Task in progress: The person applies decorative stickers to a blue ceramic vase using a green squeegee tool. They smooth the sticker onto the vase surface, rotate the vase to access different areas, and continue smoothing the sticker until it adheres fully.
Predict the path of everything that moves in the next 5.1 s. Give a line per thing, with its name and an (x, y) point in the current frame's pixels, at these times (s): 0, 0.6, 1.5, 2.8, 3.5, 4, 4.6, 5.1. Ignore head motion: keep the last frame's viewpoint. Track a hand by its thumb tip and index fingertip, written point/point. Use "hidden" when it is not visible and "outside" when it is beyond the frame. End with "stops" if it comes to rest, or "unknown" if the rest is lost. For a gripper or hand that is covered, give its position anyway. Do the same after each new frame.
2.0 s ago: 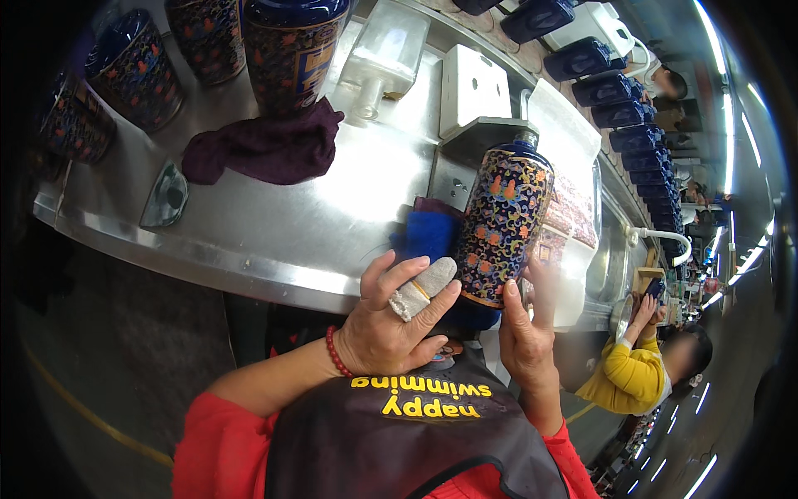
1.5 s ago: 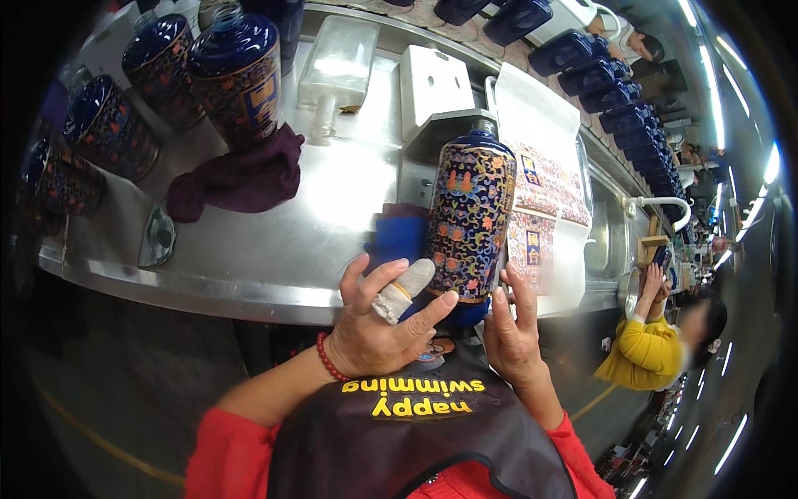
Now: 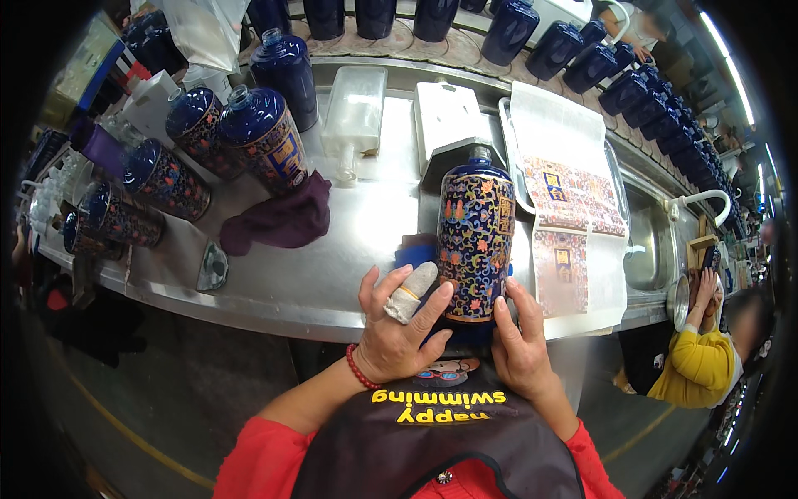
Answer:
blue ceramic vase with floral sticker: (475, 240) (476, 241) (475, 242) (462, 239) stops
green squeegee: hidden hidden hidden hidden (504, 316) (516, 281) (528, 230) (507, 234)
left hand: (445, 333)/(449, 285) (464, 248)/(459, 189) (466, 241)/(455, 178) (445, 338)/(446, 298) (438, 326)/(446, 294) (452, 320)/(435, 247) (456, 318)/(432, 247) (459, 323)/(429, 247)
right hand: (504, 329)/(494, 299) (495, 262)/(510, 209) (500, 245)/(507, 197) (477, 330)/(483, 298) (480, 327)/(480, 311) (520, 281)/(523, 249) (534, 239)/(522, 215) (514, 244)/(492, 218)

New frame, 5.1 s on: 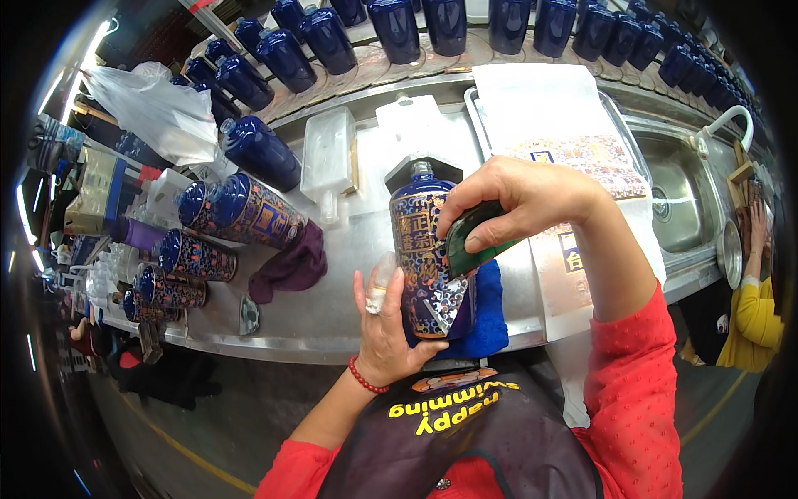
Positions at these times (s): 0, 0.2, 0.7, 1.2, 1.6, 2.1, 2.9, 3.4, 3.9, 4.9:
left hand: (447, 337)/(398, 271) (446, 331)/(413, 275) (434, 311)/(422, 282) (446, 309)/(434, 292) (462, 359)/(458, 327) (436, 342)/(425, 296) (426, 247)/(407, 196) (427, 249)/(415, 198) (403, 239)/(395, 194) (385, 242)/(375, 191)
right hand: (473, 251)/(446, 231) (477, 263)/(447, 245) (469, 254)/(443, 234) (483, 262)/(463, 239) (500, 300)/(469, 280) (494, 340)/(472, 317) (455, 248)/(458, 196) (451, 248)/(458, 193) (439, 253)/(452, 193) (483, 281)/(499, 231)

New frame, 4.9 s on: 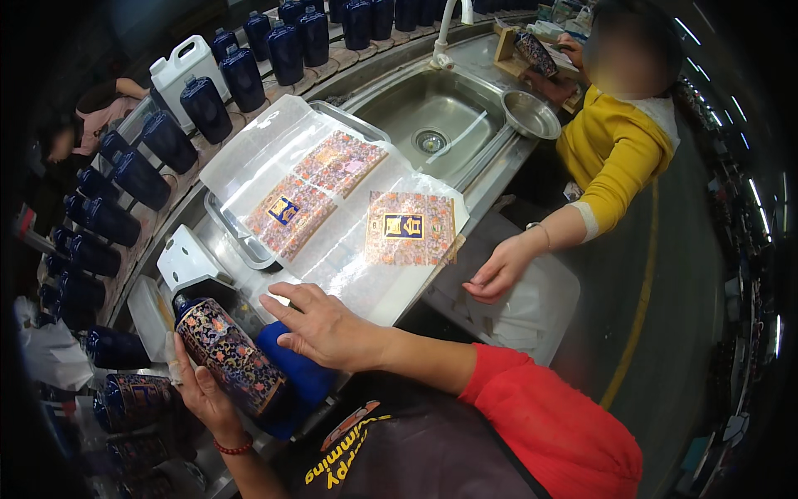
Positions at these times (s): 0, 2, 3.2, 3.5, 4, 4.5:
left hand: (197, 367)/(176, 335) (251, 387)/(203, 342) (270, 391)/(205, 340) (225, 371)/(189, 332) (234, 361)/(190, 324) (302, 405)/(229, 354)
right hand: (282, 343)/(265, 299) (298, 379)/(259, 352) (327, 395)/(284, 376) (257, 352)/(233, 315) (242, 340)/(221, 300) (257, 334)/(246, 286)

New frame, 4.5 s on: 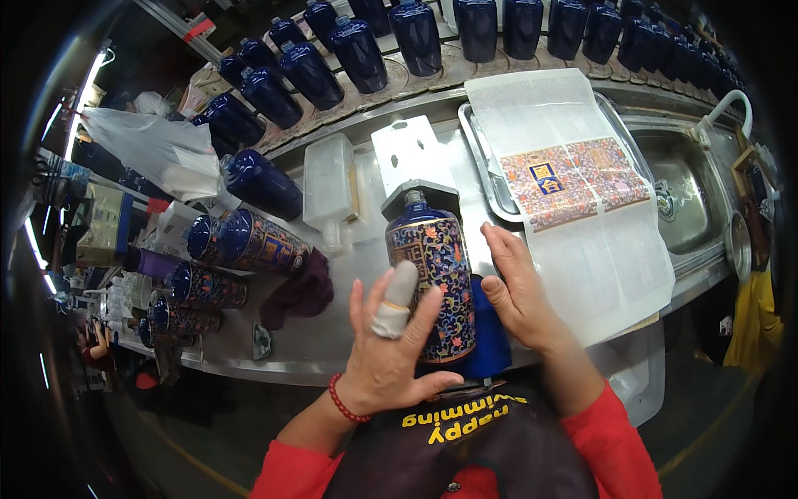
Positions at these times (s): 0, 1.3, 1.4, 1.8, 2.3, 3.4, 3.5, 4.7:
left hand: (465, 373)/(437, 285) (431, 351)/(441, 321) (434, 353)/(441, 322) (421, 323)/(402, 257) (435, 302)/(415, 233) (428, 290)/(411, 226) (430, 287)/(412, 225) (447, 344)/(420, 273)
right hand: (475, 282)/(486, 226) (472, 359)/(459, 333) (471, 358)/(457, 337) (467, 367)/(455, 331) (447, 300)/(452, 238) (438, 289)/(442, 227) (437, 290)/(443, 226) (450, 303)/(452, 240)

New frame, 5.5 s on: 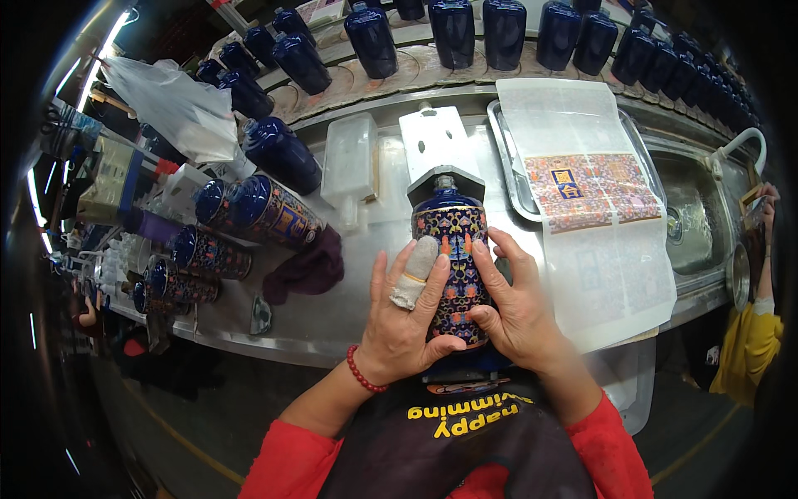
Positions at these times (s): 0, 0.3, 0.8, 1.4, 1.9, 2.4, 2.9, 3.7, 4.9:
green squeegee: (503, 268) (503, 268) (503, 268) (503, 268) (503, 268) hidden hidden (440, 251) (518, 273)
left hand: (470, 349)/(445, 257) (464, 345)/(438, 249) (468, 328)/(439, 230) (462, 323)/(440, 237) (457, 305)/(442, 238) (463, 327)/(441, 237) (464, 338)/(440, 250) (469, 364)/(490, 350) (459, 361)/(449, 297)
right hand: (465, 312)/(473, 244) (463, 309)/(472, 243) (460, 303)/(467, 240) (464, 309)/(469, 248) (470, 306)/(465, 255) (465, 321)/(468, 257) (465, 327)/(467, 258) (457, 266)/(447, 255) (518, 272)/(521, 256)

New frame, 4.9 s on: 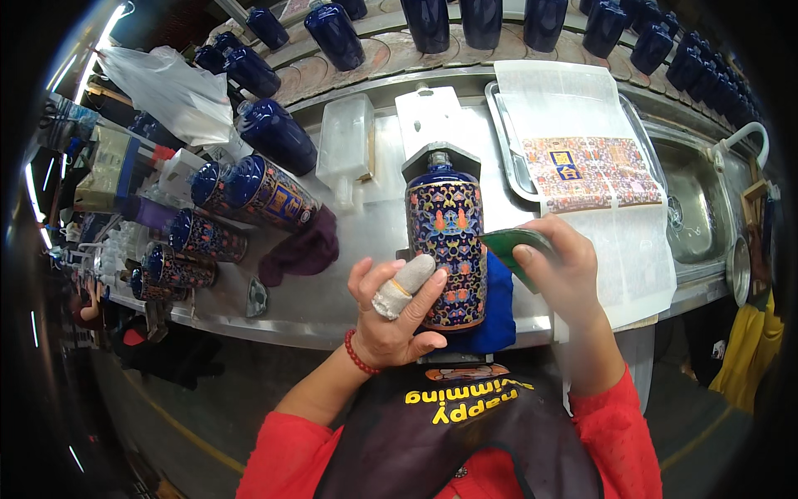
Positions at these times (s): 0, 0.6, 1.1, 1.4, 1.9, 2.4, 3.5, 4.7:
green squeegee: (514, 252) (492, 256) (494, 322) (508, 296) (502, 330) stops
left hand: (453, 342)/(443, 275) (463, 374)/(470, 329) (441, 357)/(442, 322) (446, 351)/(447, 321) (446, 354)/(442, 316) (445, 354)/(442, 317) (442, 350)/(441, 320) (445, 281)/(458, 213)
right hand: (514, 251)/(518, 235) (489, 268)/(491, 245) (500, 325)/(495, 311) (509, 309)/(508, 282) (492, 341)/(464, 322) (493, 341)/(464, 324) (485, 353)/(466, 324) (488, 347)/(460, 329)

